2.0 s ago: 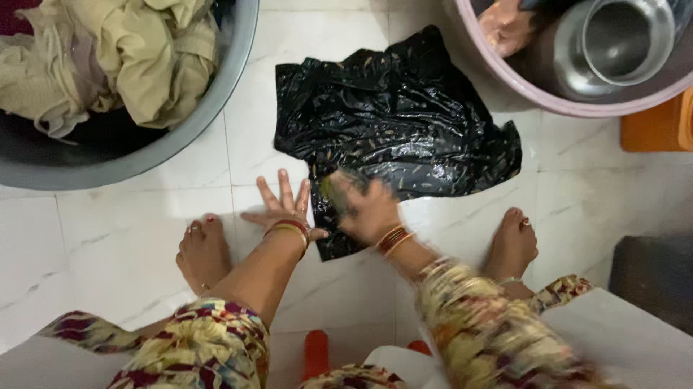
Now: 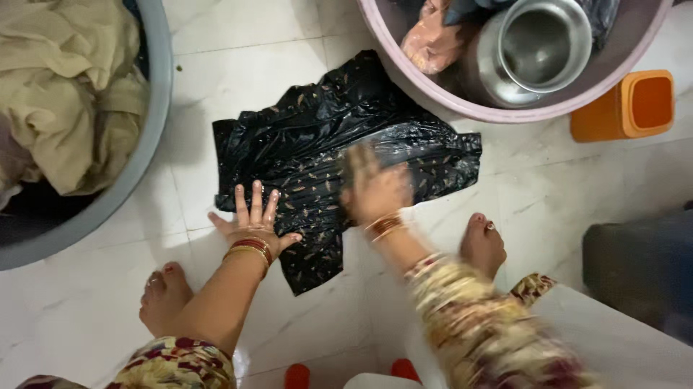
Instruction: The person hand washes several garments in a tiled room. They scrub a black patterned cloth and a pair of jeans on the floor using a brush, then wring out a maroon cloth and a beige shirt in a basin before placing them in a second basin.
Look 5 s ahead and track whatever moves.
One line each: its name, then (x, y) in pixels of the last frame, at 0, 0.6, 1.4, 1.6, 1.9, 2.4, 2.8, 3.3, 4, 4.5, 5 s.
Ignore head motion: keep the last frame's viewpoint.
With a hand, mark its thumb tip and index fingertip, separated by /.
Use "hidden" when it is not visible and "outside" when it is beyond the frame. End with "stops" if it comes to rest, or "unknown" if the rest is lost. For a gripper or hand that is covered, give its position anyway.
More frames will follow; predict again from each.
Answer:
black patterned cloth: (330, 157) (336, 155) (305, 201) (292, 207) (303, 191) (310, 199) (341, 208) (347, 199) (349, 188) (343, 189) (343, 179)
scrub brush with yellow bristles: (363, 168) (464, 143) (403, 197) (356, 167) (340, 121) (380, 138) (447, 224) (272, 257) (299, 224) (283, 258) (286, 227)
left hand: (300, 239)/(276, 194) (304, 234)/(279, 184) (231, 235)/(220, 227) (221, 190)/(207, 177) (238, 192)/(232, 177) (231, 191)/(233, 179) (289, 305)/(285, 296) (272, 268)/(243, 221) (266, 256)/(237, 210) (272, 248)/(236, 208) (271, 247)/(233, 210)
right hand: (349, 203)/(364, 151) (437, 164)/(470, 127) (397, 227)/(425, 170) (367, 197)/(375, 121) (353, 143)/(328, 75) (402, 169)/(399, 106) (452, 258)/(467, 212) (278, 284)/(258, 247) (311, 254)/(289, 210) (295, 248)/(259, 219) (298, 255)/(289, 207)

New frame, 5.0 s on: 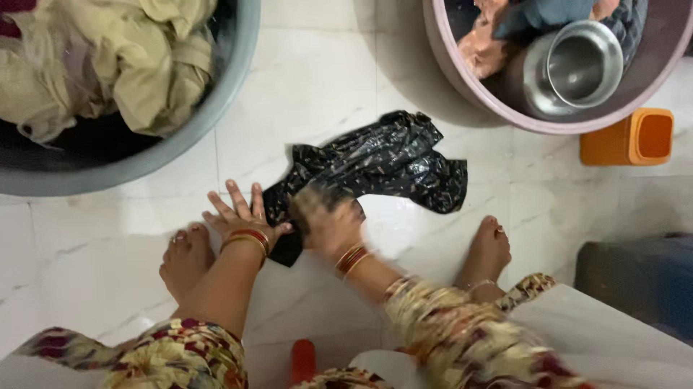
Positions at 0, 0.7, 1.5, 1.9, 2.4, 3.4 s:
black patterned cloth: (368, 171) (375, 174) (351, 182) (344, 178) (357, 174) (357, 187)
scrub brush with yellow bristles: (312, 207) (295, 209) (418, 126) (398, 132) (436, 143) (307, 234)
left hand: (291, 227)/(257, 185) (290, 228)/(261, 186) (291, 227)/(257, 186) (291, 225)/(260, 185) (286, 166)/(269, 157) (297, 239)/(282, 189)
right hand: (320, 236)/(316, 189) (302, 244)/(309, 200) (392, 142)/(417, 109) (395, 124)/(423, 101) (430, 177)/(470, 129) (320, 253)/(315, 208)

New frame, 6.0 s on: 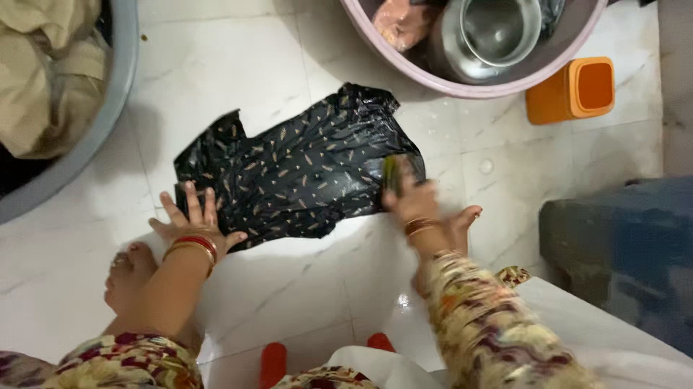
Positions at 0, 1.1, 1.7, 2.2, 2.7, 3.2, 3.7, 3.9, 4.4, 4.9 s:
black patterned cloth: (298, 171) (289, 174) (296, 178) (322, 170) (400, 185) (201, 243) (211, 227) (159, 243) outside (174, 206)
scrub brush with yellow bristles: (400, 176) (307, 91) (337, 115) (495, 192) (506, 222) stops
left hand: (245, 235)/(209, 189) (252, 231)/(220, 189) (254, 239)/(218, 196) (249, 233)/(229, 191) (339, 254)/(348, 228) (148, 318)/(31, 128) (196, 363)/(214, 193) (160, 221)/(190, 190) outside (143, 241)/(141, 196)
right hand: (379, 184)/(404, 173) (304, 132)/(314, 85) (336, 155)/(346, 123) (417, 191)/(443, 139) (345, 195)/(374, 139) (228, 209)/(202, 153) (195, 30)/(221, 18) (247, 233)/(190, 9) (282, 293)/(142, 335) (207, 238)/(197, 185)

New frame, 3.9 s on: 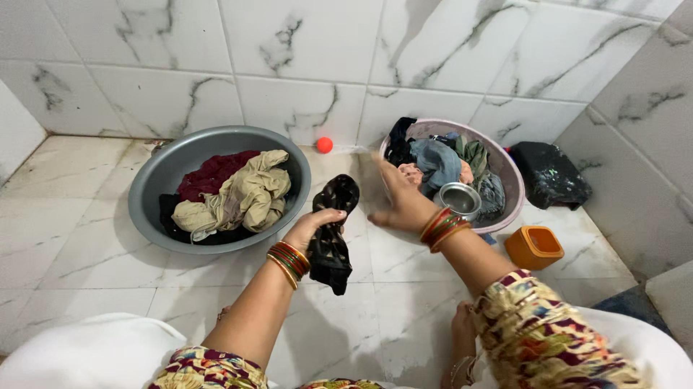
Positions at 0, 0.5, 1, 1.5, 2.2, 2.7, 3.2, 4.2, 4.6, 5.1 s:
black patterned cloth: (332, 232) (354, 253) (341, 217) (330, 213) (327, 189) (338, 181) (336, 178) (334, 146) (394, 170) (394, 170)
left hand: (346, 214)/(345, 217) (380, 278)/(378, 267) (332, 227)/(333, 215) (322, 214)/(324, 202) (317, 191)/(309, 186) (332, 178)/(336, 175) (327, 177)/(328, 172) (258, 209)/(224, 186) (230, 255)/(223, 245) (254, 257)/(254, 260)
right hand: (369, 217)/(369, 168) (383, 224)/(365, 208) (352, 227)/(355, 208) (332, 226)/(335, 221) (332, 206)/(334, 200) (344, 199)/(344, 192) (341, 197)/(344, 192) (353, 184)/(361, 161) (328, 213)/(343, 180) (285, 244)/(272, 232)

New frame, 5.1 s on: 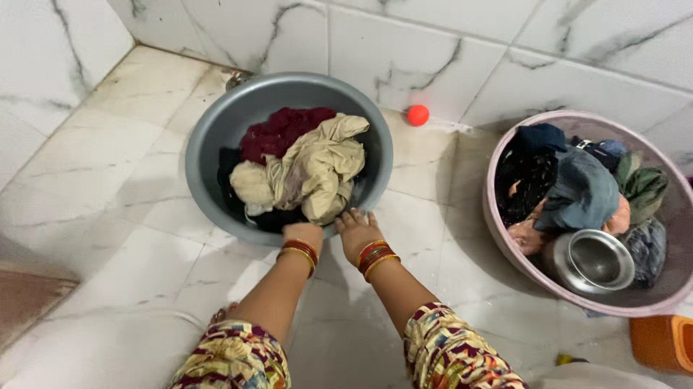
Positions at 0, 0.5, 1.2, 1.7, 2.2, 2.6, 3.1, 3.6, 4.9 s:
grey basin: (289, 158) (324, 237) (331, 264) stops
maroon cloth: (279, 132) (279, 132) (286, 214) (290, 201) (288, 169) (307, 213) (307, 187) (300, 202) (339, 196)
beige shirt: (311, 170) (311, 170) (346, 231) (341, 269) outside stops
left hand: (311, 240)/(311, 242) (426, 283)/(416, 282) (294, 241)/(279, 251) (268, 111)/(277, 121) outside (225, 203)/(179, 132) (215, 148)/(229, 135) (252, 96)/(258, 74) (354, 199)/(344, 130)
right hand: (349, 240)/(338, 219) (419, 240)/(416, 238) (424, 258)/(421, 254) (387, 267)/(381, 250) (343, 176)/(350, 180) (326, 137)/(310, 126) (417, 89)/(408, 66) (304, 241)/(320, 182) (335, 113)/(334, 105)

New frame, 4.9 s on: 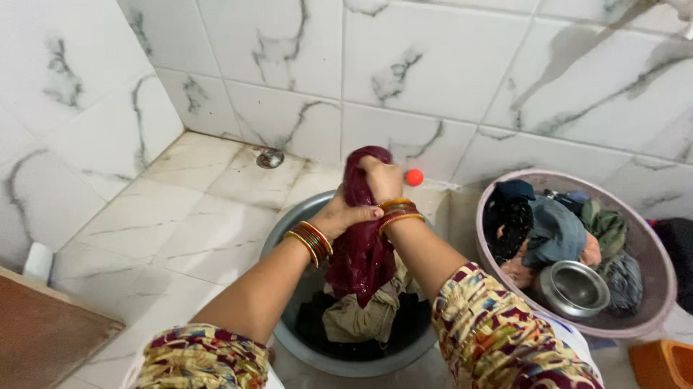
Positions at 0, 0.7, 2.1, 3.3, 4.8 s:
maroon cloth: (362, 227) (332, 260) (323, 184) (354, 186) (359, 167)
left hand: (375, 215)/(366, 177) (346, 239)/(353, 233) (333, 179)/(322, 165) (317, 169)/(363, 162) (372, 220)/(355, 211)
right hand: (359, 168)/(357, 164) (349, 205)/(326, 197) (340, 230)/(353, 166) (356, 205)/(354, 192) (353, 186)/(365, 179)

